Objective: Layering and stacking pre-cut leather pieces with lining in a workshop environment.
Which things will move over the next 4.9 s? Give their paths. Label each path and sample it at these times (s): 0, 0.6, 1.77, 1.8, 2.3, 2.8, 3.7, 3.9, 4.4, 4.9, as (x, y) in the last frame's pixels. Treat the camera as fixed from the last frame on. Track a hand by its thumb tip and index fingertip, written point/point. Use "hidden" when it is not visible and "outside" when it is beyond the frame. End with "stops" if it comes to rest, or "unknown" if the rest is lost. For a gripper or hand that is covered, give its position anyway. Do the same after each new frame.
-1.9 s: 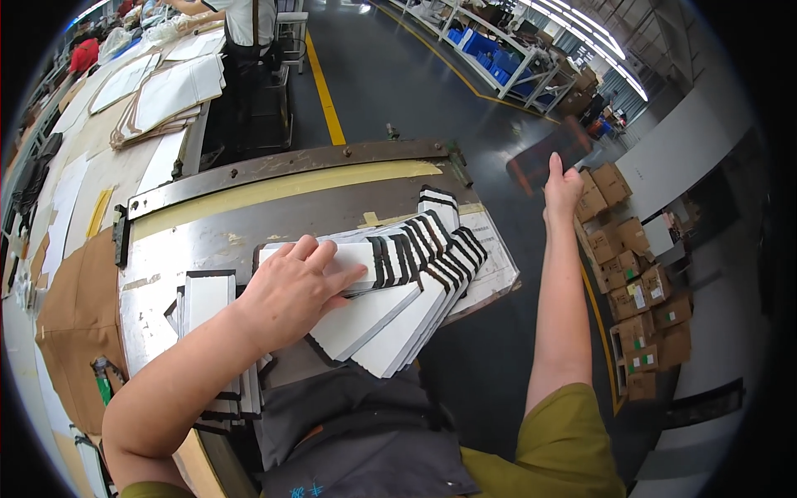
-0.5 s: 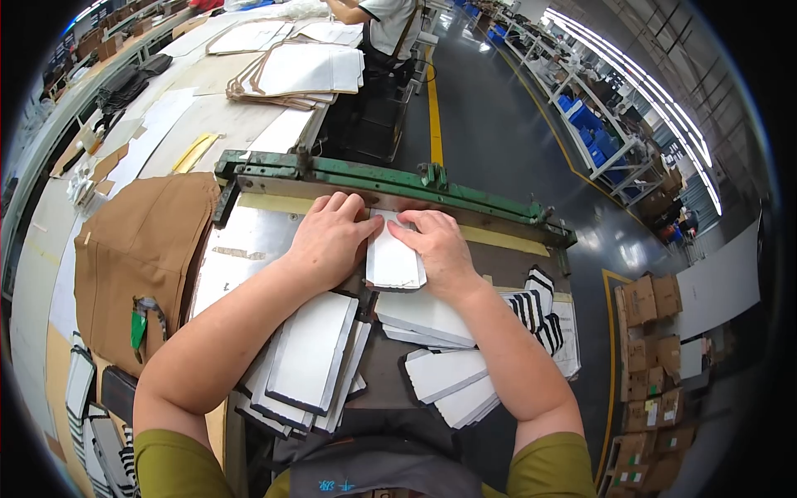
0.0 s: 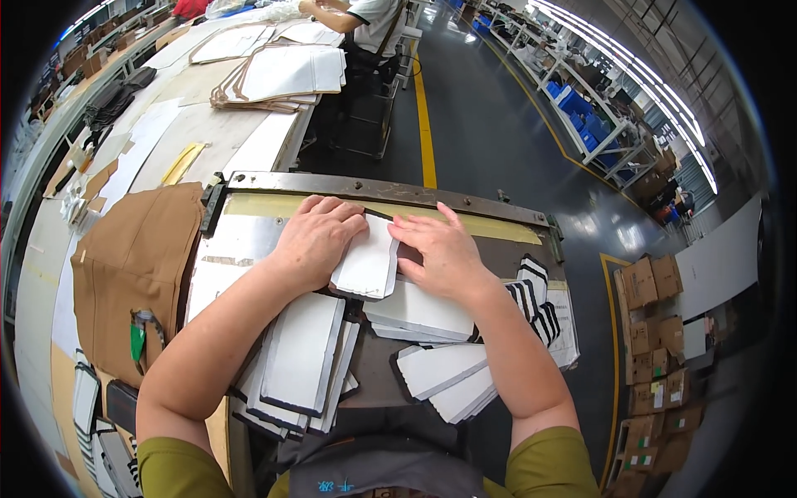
white-lined dark leather piece: (367, 259) (391, 174) (382, 240) (383, 240) (378, 249) (374, 253) (308, 364) stops
white-lined dark leather piece: (418, 309) (418, 309) (418, 309) (418, 309) (418, 309) (418, 309) (408, 287) (411, 286) (511, 175) (379, 240)
left hand: (333, 256)/(363, 229) (355, 206)/(345, 183) (346, 234)/(367, 219) (346, 234)/(367, 219) (347, 237)/(367, 222) (345, 242)/(363, 229) (348, 336)/(367, 328) (361, 318)/(376, 309) (414, 334)/(424, 320) (352, 255)/(372, 225)
right hand: (405, 259)/(392, 230) (433, 202)/(443, 200) (403, 254)/(381, 223) (403, 254)/(381, 223) (395, 247)/(377, 223) (396, 249)/(384, 220) (422, 333)/(411, 279) (418, 335)/(411, 286) (524, 181)/(530, 200) (387, 250)/(372, 233)

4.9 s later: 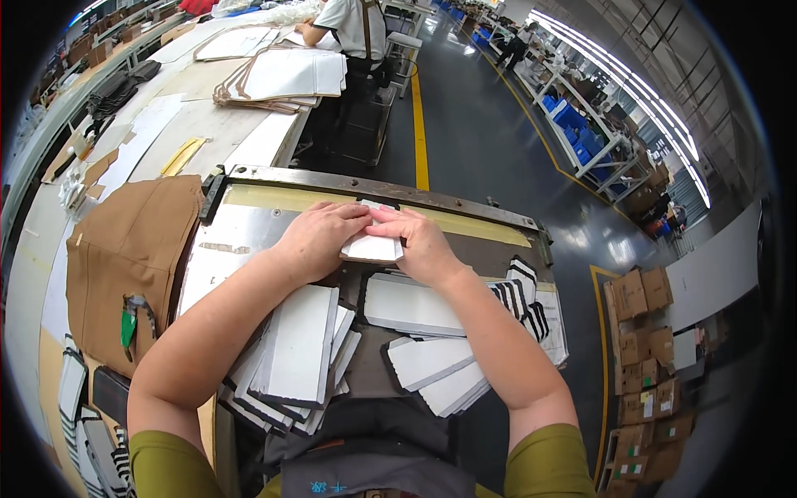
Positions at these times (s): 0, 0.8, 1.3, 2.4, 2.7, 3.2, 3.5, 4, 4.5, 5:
white-lined dark leather piece: (372, 242) (376, 248) (371, 250) (371, 233) (371, 236) (368, 239) (363, 245) (292, 353) stops
white-lined dark leather piece: (411, 303) (411, 303) (411, 303) (411, 303) (411, 303) (411, 303) (411, 303) (411, 303) (418, 283) (500, 122)
left hand: (347, 251)/(368, 222) (346, 239)/(364, 217) (344, 236)/(358, 225) (344, 243)/(372, 225) (341, 231)/(358, 217) (341, 231)/(354, 222) (339, 235)/(354, 231) (263, 288)/(294, 290) (374, 314)/(398, 297) (408, 337)/(424, 314)
right hand: (381, 247)/(367, 229) (387, 254)/(376, 225) (395, 245)/(384, 221) (383, 254)/(373, 213) (384, 253)/(368, 217) (389, 249)/(368, 222) (388, 247)/(378, 222) (428, 330)/(403, 286) (428, 301)/(422, 282) (500, 150)/(497, 141)

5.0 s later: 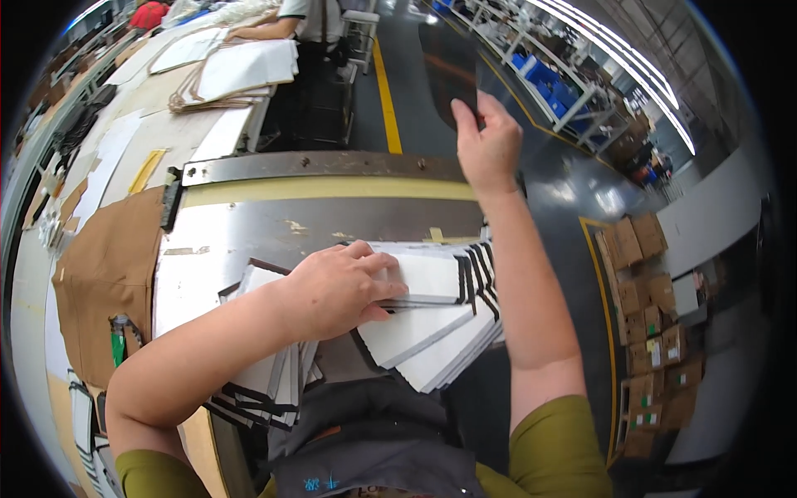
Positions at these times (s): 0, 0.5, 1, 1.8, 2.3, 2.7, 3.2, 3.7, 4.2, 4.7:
white-lined dark leather piece: (450, 77) (335, 220) (337, 225) (340, 233) (329, 162) (308, 192) (323, 218) (336, 212) (337, 216) (311, 213)
left hand: (382, 315)/(396, 288) (309, 227)/(324, 201) (310, 218)/(325, 196) (307, 227)/(323, 212) (309, 182)/(311, 160) (313, 218)/(336, 206) (295, 218)/(315, 203) (303, 220)/(322, 202) (307, 219)/(321, 210) (293, 216)/(314, 196)
right hand: (453, 106)/(448, 97) (353, 225)/(334, 206) (355, 218)/(337, 195) (353, 225)/(339, 201) (366, 177)/(380, 171) (352, 227)/(342, 217) (348, 233)/(331, 191) (361, 233)/(334, 201) (354, 233)/(334, 206) (368, 206)/(353, 177)

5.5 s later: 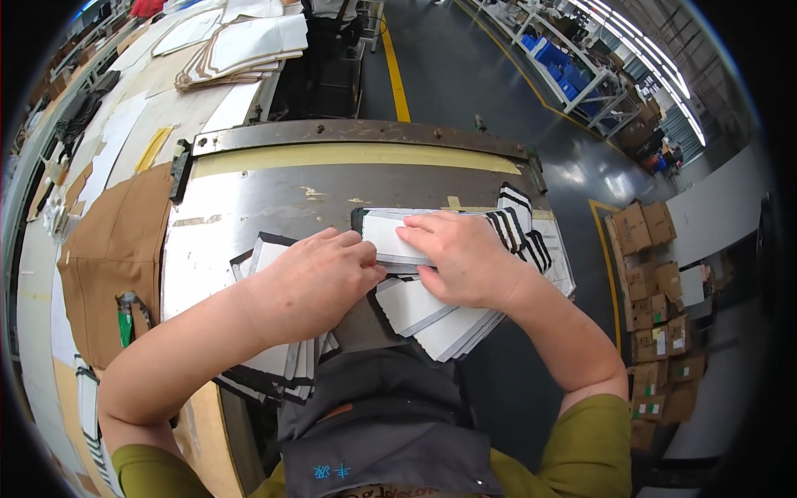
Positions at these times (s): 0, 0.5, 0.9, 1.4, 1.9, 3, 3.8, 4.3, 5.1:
white-lined dark leather piece: (398, 237) (399, 201) (467, 64) (353, 181) (354, 182) (341, 191) (338, 180) (341, 175) (347, 193)
left hand: (343, 291)/(375, 276) (391, 280)/(402, 255) (386, 262)/(384, 239) (327, 190)/(342, 172) (321, 195)/(338, 163) (322, 187)/(330, 173) (323, 199)/(352, 184) (311, 184)/(329, 170) (316, 193)/(329, 178)
right hand: (422, 264)/(409, 235) (424, 228)/(425, 222) (460, 77)/(466, 75) (378, 197)/(352, 163) (374, 198)/(345, 169) (375, 185)/(369, 163) (363, 210)/(346, 169) (371, 201)/(348, 159) (362, 206)/(346, 170)

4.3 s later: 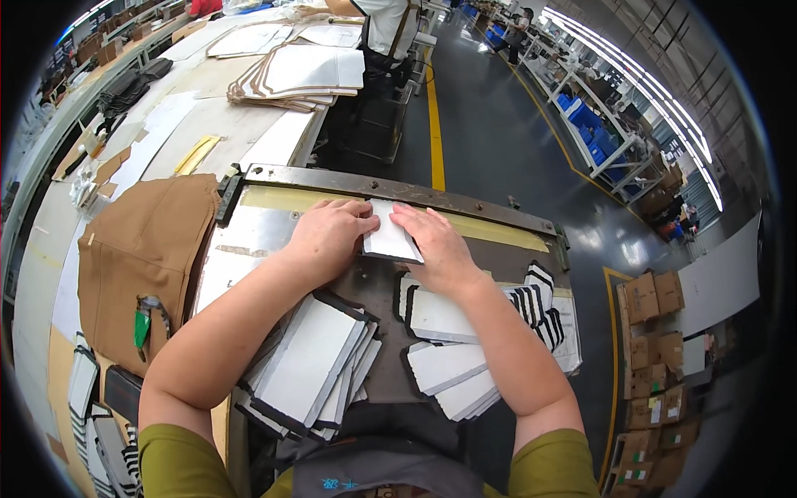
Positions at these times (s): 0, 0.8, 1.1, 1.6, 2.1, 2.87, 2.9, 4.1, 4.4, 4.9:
white-lined dark leather piece: (390, 234) (393, 252) (396, 252) (333, 365) stops
white-lined dark leather piece: (443, 315) (443, 315) (443, 315) (436, 305) (437, 304) (599, 221) (604, 208) (405, 244) (402, 247) (404, 240)
left hand: (356, 234)/(376, 223) (360, 244)/(375, 231) (364, 242)/(389, 230) (295, 319)/(345, 327) (374, 319)/(390, 318) (438, 342)/(451, 323) (437, 341)/(451, 322) (368, 239)/(388, 223) (367, 239)/(385, 225) (377, 238)/(384, 228)
right hand: (409, 259)/(395, 215) (401, 263)/(392, 227) (412, 254)/(409, 218) (465, 331)/(443, 294) (452, 332)/(444, 294) (610, 204)/(596, 216) (617, 198)/(603, 201) (412, 256)/(402, 225) (413, 255)/(399, 229) (420, 247)/(415, 226)

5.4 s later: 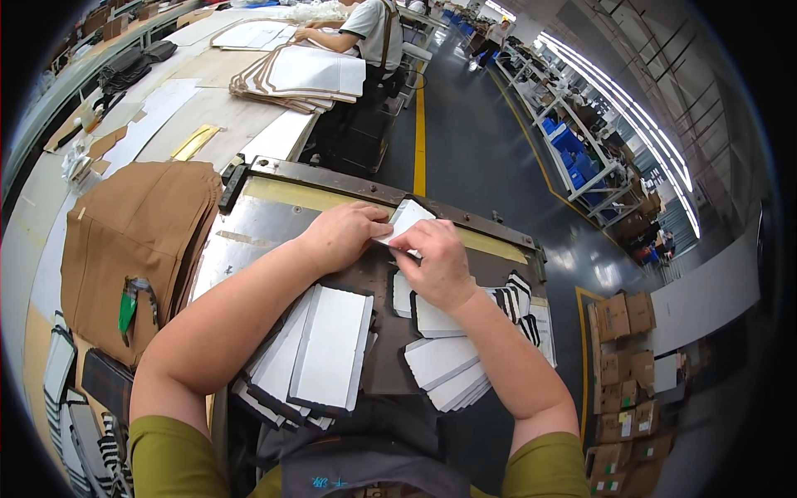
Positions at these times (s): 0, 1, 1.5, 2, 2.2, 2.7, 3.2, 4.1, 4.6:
white-lined dark leather piece: (405, 222) (387, 241) (386, 241) (383, 246) (376, 255) (382, 246) (319, 339) (322, 286) (322, 286)
white-lined dark leather piece: (441, 317) (441, 317) (441, 317) (441, 317) (441, 317) (441, 317) (445, 310) (554, 233) (381, 244)
left hand: (370, 243)/(388, 232) (357, 244)/(383, 229) (361, 239)/(375, 222) (359, 236)/(370, 226) (358, 238)/(371, 231) (358, 225)/(376, 223) (320, 309)/(354, 315) (439, 339)/(444, 326) (353, 242)/(374, 227)
right hand: (404, 248)/(404, 246) (407, 258)/(391, 226) (407, 259)/(390, 228) (402, 261)/(388, 233) (394, 254)/(391, 235) (446, 286)/(436, 238) (477, 329)/(456, 291) (556, 225)/(557, 238) (394, 262)/(377, 234)

